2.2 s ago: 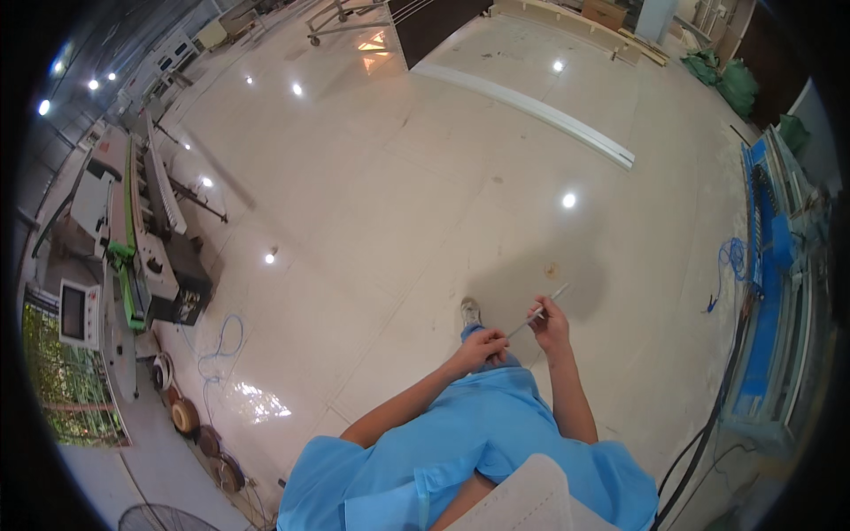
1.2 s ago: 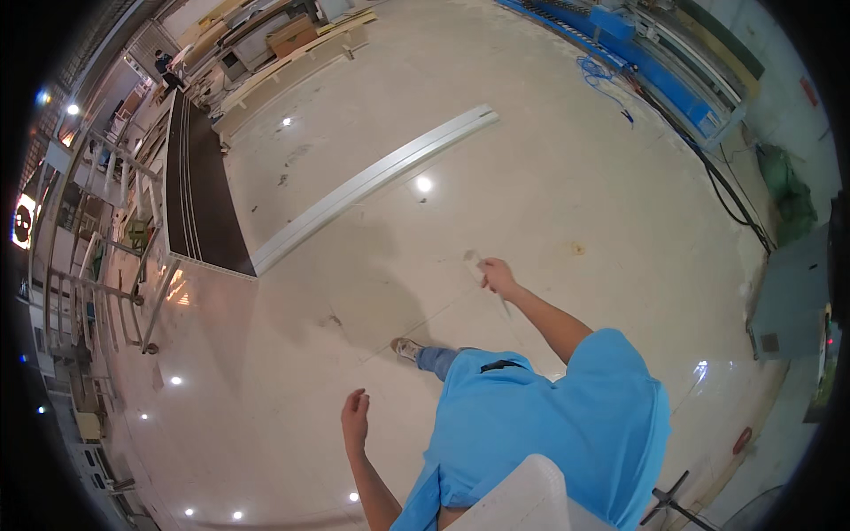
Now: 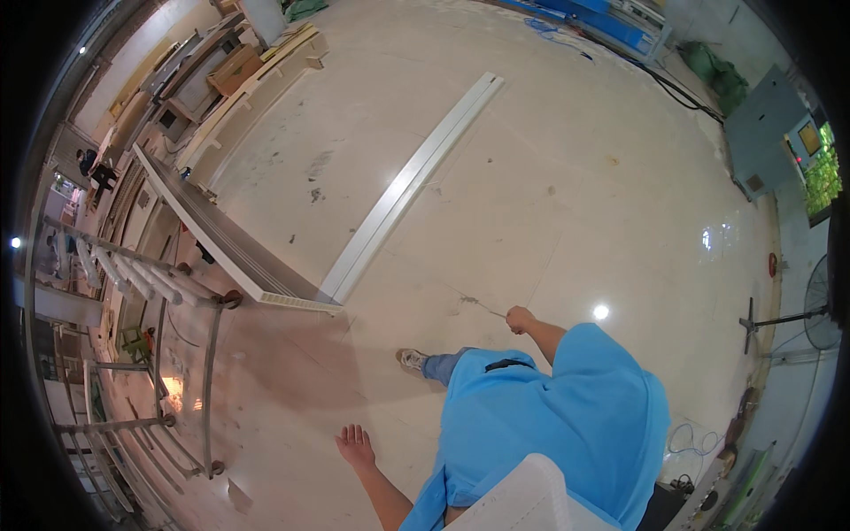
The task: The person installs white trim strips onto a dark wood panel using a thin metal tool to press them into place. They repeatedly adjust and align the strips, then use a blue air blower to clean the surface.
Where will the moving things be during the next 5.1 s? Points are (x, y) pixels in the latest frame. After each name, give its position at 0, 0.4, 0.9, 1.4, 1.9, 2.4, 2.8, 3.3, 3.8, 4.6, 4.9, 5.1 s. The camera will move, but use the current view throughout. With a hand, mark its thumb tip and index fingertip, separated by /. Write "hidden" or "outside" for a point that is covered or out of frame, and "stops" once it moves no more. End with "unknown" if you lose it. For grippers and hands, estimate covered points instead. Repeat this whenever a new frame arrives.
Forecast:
thin silver metal trim strip: (502, 316) (397, 326) (419, 372) (410, 385) (398, 393) (396, 389) (332, 345) (315, 322) (314, 321) (310, 306) stops
left hand: (333, 437)/(345, 427) (338, 424)/(349, 422) (291, 414)/(297, 413) (274, 390)/(277, 388) (296, 418)/(300, 418) (293, 398)/(298, 402) (303, 359)/(307, 353) (296, 310)/(279, 295) (269, 286)/(243, 275) (311, 311)/(294, 296) stops
right hand: (508, 327)/(510, 327) (394, 328)/(394, 330) (410, 373)/(413, 374) (402, 388)/(404, 390) (391, 392)/(393, 393) (393, 386)/(395, 387) (329, 349)/(332, 346) (315, 327)/(316, 324) (306, 315)/(309, 319) (311, 309)/(317, 313) stops

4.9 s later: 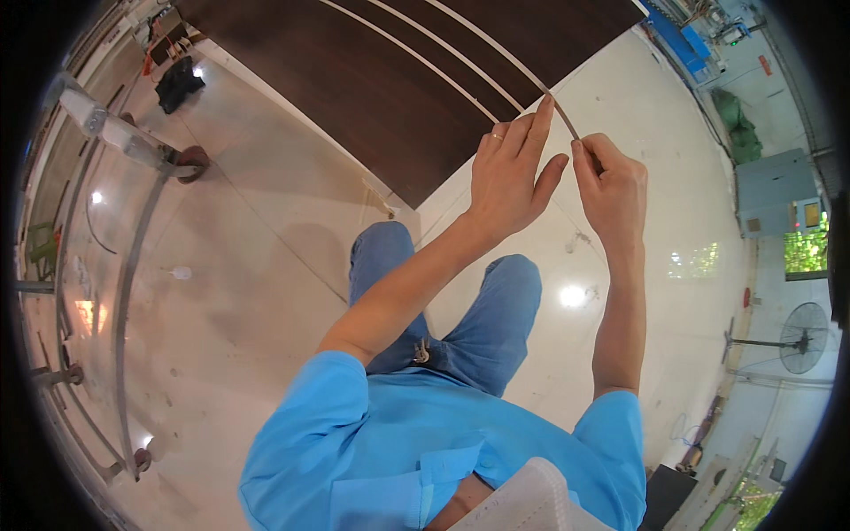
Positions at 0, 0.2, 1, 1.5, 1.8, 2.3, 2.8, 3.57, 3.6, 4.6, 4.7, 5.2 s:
thin silver metal trim strip: (576, 138) (583, 135) (585, 116) (590, 118) (584, 113) (570, 102) (577, 113) (560, 96) (559, 96) (519, 92) (520, 90) (524, 97)
left hand: (560, 160)/(545, 97) (569, 158)/(548, 93) (560, 131)/(541, 74) (573, 141)/(549, 80) (557, 119)/(547, 76) (538, 68)/(495, 45) (524, 60)/(475, 40) (492, 35)/(461, 20) (491, 35)/(463, 21) (515, 75)/(442, 22) (513, 81)/(466, 30) (499, 70)/(475, 47)
right hand: (579, 146)/(584, 158) (585, 143)/(589, 156) (585, 125)/(589, 133) (590, 125)/(595, 134) (585, 119)/(591, 129) (573, 110)/(576, 120) (589, 134)/(588, 144) (577, 118)/(580, 142) (576, 118)/(581, 143) (553, 92)/(586, 58) (509, 112)/(545, 71) (443, 123)/(491, 65)

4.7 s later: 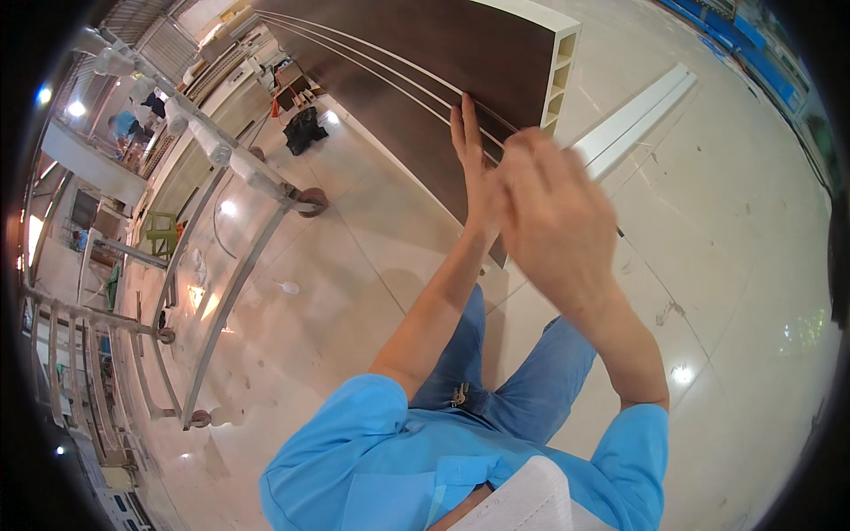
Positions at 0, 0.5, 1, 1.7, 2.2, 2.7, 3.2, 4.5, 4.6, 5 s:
thin silver metal trim strip: (542, 151) (547, 157) (543, 160) (616, 258) (607, 190) (520, 307) (439, 379) (572, 250) stops
left hand: (531, 143)/(485, 102) (522, 135)/(502, 115) (533, 141)/(471, 97) (486, 140)/(462, 105) outside outside outside (501, 88)/(494, 97) (499, 98)/(497, 113) (491, 107)/(493, 133)
right hand: (499, 177)/(524, 131) (470, 190)/(499, 134) (511, 176)/(530, 141) (617, 276)/(614, 255) (604, 202)/(591, 193) (515, 311)/(519, 292) (434, 381)/(445, 368) (549, 240)/(538, 195) (550, 239)/(536, 195) (554, 238)/(527, 196)

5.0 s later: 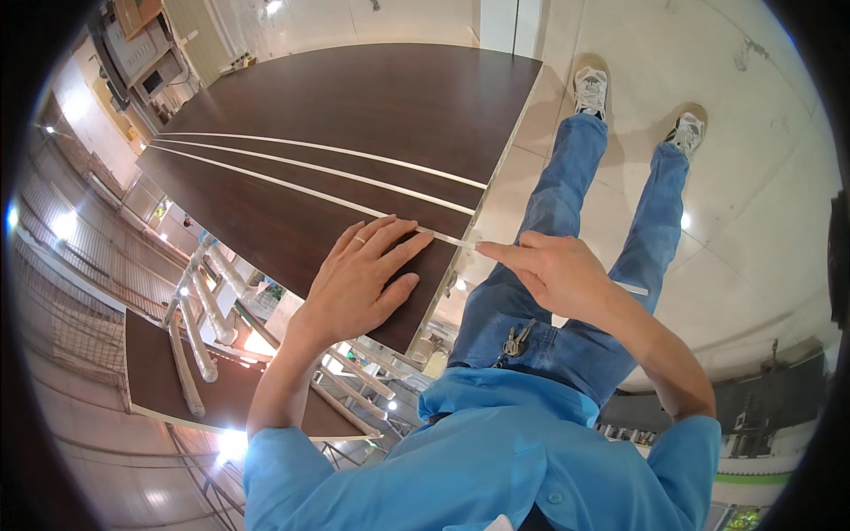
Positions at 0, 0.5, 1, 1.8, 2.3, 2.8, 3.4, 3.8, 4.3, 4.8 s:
thin silver metal trim strip: (538, 263) (536, 263) (526, 262) (521, 266) (512, 269) (500, 266) (499, 267) (494, 266) (492, 247) (508, 207)
left hand: (413, 275)/(426, 234) (417, 275)/(433, 237) (418, 275)/(436, 240) (420, 269)/(438, 245) (429, 277)/(440, 246) (404, 263)/(412, 235) (432, 244)/(391, 233) (426, 241)/(389, 232) (432, 234)/(416, 208) (435, 241)/(432, 200)
right hand: (520, 269)/(486, 249) (519, 268)/(485, 251) (509, 267)/(478, 252) (486, 266)/(465, 249) (498, 274)/(473, 259) (498, 278)/(474, 258) (485, 268)/(472, 259) (486, 266)/(458, 245) (509, 267)/(477, 242) (538, 231)/(515, 212)

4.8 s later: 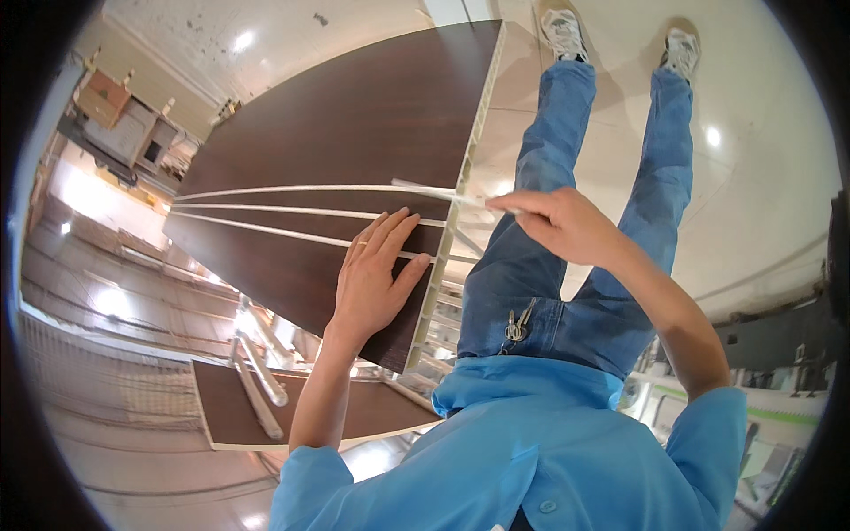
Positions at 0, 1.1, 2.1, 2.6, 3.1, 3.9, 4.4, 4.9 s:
thin silver metal trim strip: (489, 203) (801, 180) hidden hidden hidden hidden hidden hidden
left hand: (422, 258)/(412, 217) (465, 273)/(454, 253) unknown
right hand: (526, 221)/(497, 207) (801, 192)/(792, 190) unknown

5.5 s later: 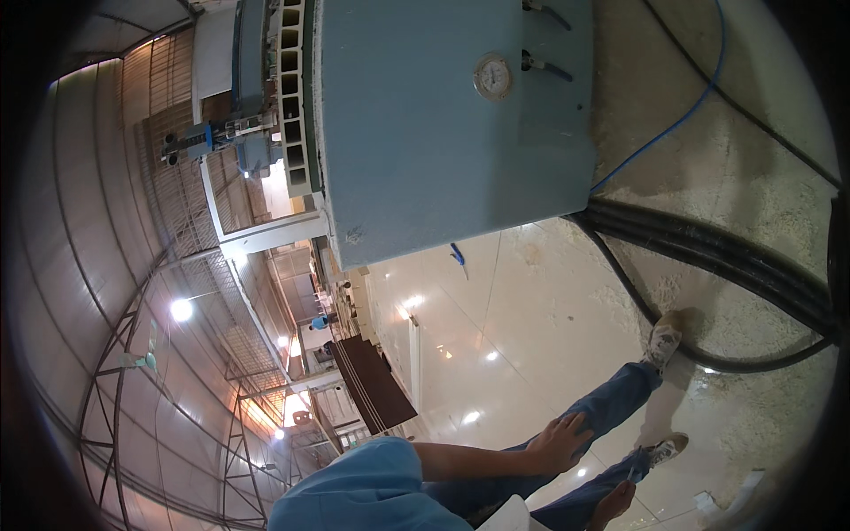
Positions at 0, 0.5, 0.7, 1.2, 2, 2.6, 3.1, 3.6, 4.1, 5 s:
thin silver metal trim strip: (630, 479) (682, 419) (734, 306) (697, 169) (601, 32) (358, 145) (369, 131) (366, 118) (360, 111) (349, 105)
left hand: (578, 454)/(590, 430) (602, 434)/(615, 408) (527, 321)/(517, 269) (414, 226)/(427, 162) (380, 196)/(371, 151) (341, 146)/(324, 150) (354, 125)/(331, 136) (352, 118)/(329, 130) (352, 111)/(330, 127) (342, 136)/(329, 112)
right hand: (628, 482)/(625, 485) (678, 428)/(687, 417) (726, 321)/(728, 302) (699, 177)/(692, 173) (598, 39)/(602, 40) (355, 145)/(361, 142) (364, 133)/(372, 135) (361, 121)/(372, 123) (373, 117)/(347, 112) (350, 111)/(348, 106)

